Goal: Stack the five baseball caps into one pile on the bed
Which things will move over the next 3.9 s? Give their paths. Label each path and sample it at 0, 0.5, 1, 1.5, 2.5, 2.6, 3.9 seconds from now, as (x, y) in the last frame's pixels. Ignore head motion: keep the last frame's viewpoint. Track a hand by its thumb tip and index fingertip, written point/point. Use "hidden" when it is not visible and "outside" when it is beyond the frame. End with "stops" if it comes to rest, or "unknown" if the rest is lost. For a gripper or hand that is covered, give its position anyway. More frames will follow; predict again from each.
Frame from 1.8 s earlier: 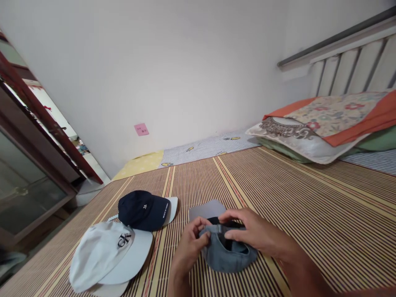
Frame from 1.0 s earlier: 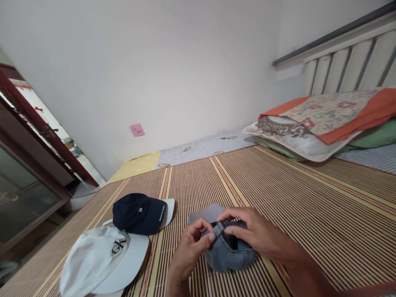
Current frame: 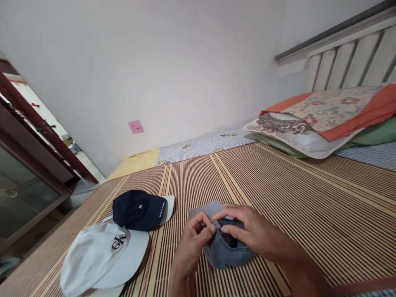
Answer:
left hand: (216, 224)/(209, 232) (217, 223)/(212, 230) (214, 226)/(213, 224) (219, 230)/(216, 225) (221, 225)/(219, 218) (220, 225)/(218, 216) (220, 220)/(215, 216)
right hand: (224, 228)/(208, 223) (224, 227)/(212, 225) (224, 223)/(216, 223) (222, 220)/(219, 224) (228, 222)/(219, 222) (229, 219)/(224, 222) (227, 212)/(224, 213)

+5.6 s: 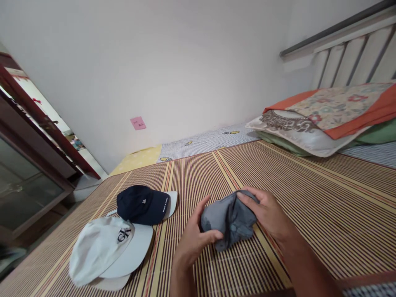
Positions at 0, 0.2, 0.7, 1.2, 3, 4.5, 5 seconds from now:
gray baseball cap with white lettering: (230, 219) (232, 221) (226, 222) (227, 216) (147, 212) (150, 211) (150, 211)
white CK baseball cap: (110, 249) (110, 249) (110, 249) (110, 249) (110, 249) (110, 249) (102, 254)
left hand: (222, 231)/(212, 198) (219, 215)/(222, 209) (191, 204)/(205, 208) (199, 215)/(200, 202) (127, 204)/(123, 201) (146, 262)/(146, 255) (131, 270)/(130, 267)
right hand: (235, 193)/(236, 201) (237, 192)/(236, 198) (232, 199)/(226, 196) (240, 186)/(236, 184) (232, 189)/(227, 190) (233, 191)/(227, 194) (230, 194)/(225, 197)

